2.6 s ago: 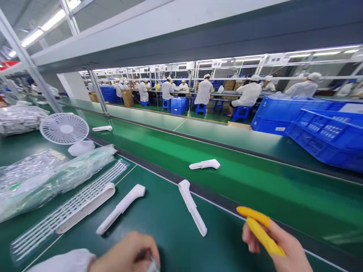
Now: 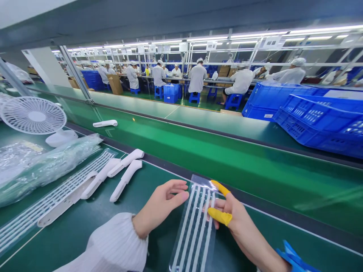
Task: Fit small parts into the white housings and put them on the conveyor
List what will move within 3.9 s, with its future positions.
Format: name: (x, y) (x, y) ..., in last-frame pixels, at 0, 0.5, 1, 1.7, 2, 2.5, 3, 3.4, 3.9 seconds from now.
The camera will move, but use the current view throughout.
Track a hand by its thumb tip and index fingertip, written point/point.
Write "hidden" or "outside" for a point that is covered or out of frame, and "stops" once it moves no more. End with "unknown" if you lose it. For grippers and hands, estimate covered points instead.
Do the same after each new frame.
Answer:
clear sheet of small parts: (195, 229) (208, 223) (196, 232) (196, 238) (192, 241) (194, 240) (201, 243) (199, 247) (205, 256)
thin backing strip: hidden hidden hidden hidden hidden hidden hidden (203, 231) (217, 251)
left hand: (188, 194)/(188, 186) (185, 181)/(187, 186) (191, 199)/(189, 197) (198, 206)/(190, 199) (193, 214)/(188, 203) (185, 205)/(184, 198) (185, 213)/(193, 213) (190, 220)/(194, 225) (188, 218)/(190, 221)
right hand: (206, 205)/(207, 184) (204, 197)/(205, 178) (198, 211)/(200, 208) (205, 211)/(191, 205) (211, 222)/(192, 217) (215, 232)/(205, 225) (215, 232)/(207, 222) (217, 238)/(208, 229) outside/(235, 263)

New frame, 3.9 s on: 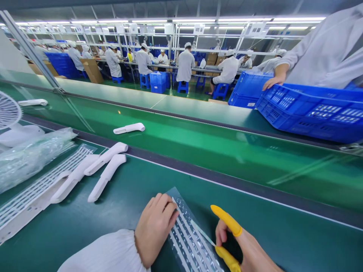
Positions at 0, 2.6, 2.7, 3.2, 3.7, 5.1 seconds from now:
clear sheet of small parts: (192, 240) (219, 265) (221, 266) (215, 264) (210, 256) (199, 235)
thin backing strip: (203, 233) outside outside outside outside outside
left hand: (175, 207)/(177, 210) (171, 240)/(184, 221) (191, 267)/(210, 258) outside outside outside
right hand: (223, 261)/(219, 242) outside outside unknown

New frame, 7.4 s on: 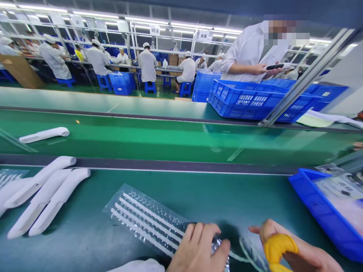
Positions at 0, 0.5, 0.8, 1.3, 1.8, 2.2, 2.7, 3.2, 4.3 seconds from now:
clear sheet of small parts: (162, 224) (122, 201) stops
white plastic housing: (60, 200) (51, 197) (71, 188) (157, 185) (152, 186) (154, 190) (155, 188) (155, 186) (225, 149)
left hand: (219, 256)/(223, 239) (54, 211)/(47, 212) (61, 206)/(71, 196) (154, 198)/(163, 188) (157, 206)/(162, 193) (158, 214)/(165, 196) (157, 214)/(161, 194) unknown

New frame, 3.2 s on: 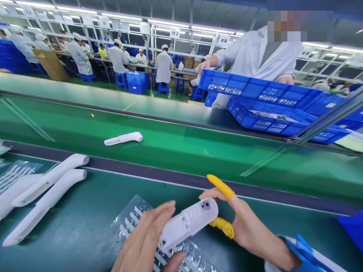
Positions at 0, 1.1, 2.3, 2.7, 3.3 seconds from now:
clear sheet of small parts: (139, 227) (139, 227) hidden hidden (175, 268)
white plastic housing: (189, 223) (297, 187) stops
white plastic housing: (124, 139) hidden (103, 189) stops
right hand: (212, 209)/(205, 192) (249, 238)/(232, 214) outside unknown

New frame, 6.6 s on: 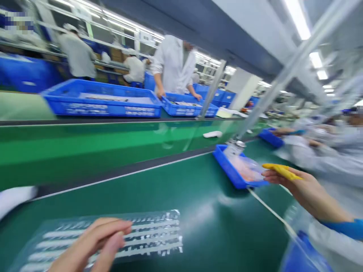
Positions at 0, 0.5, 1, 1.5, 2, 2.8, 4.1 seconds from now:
clear sheet of small parts: (113, 240) (113, 240) (60, 271) outside outside outside outside
white plastic housing: (14, 200) (14, 200) (14, 200) (14, 200) (14, 200) outside (75, 229)

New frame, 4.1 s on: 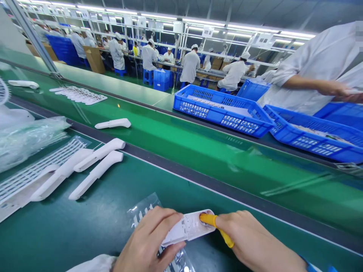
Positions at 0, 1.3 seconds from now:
right hand: (231, 232)/(216, 238) (240, 231)/(213, 230)

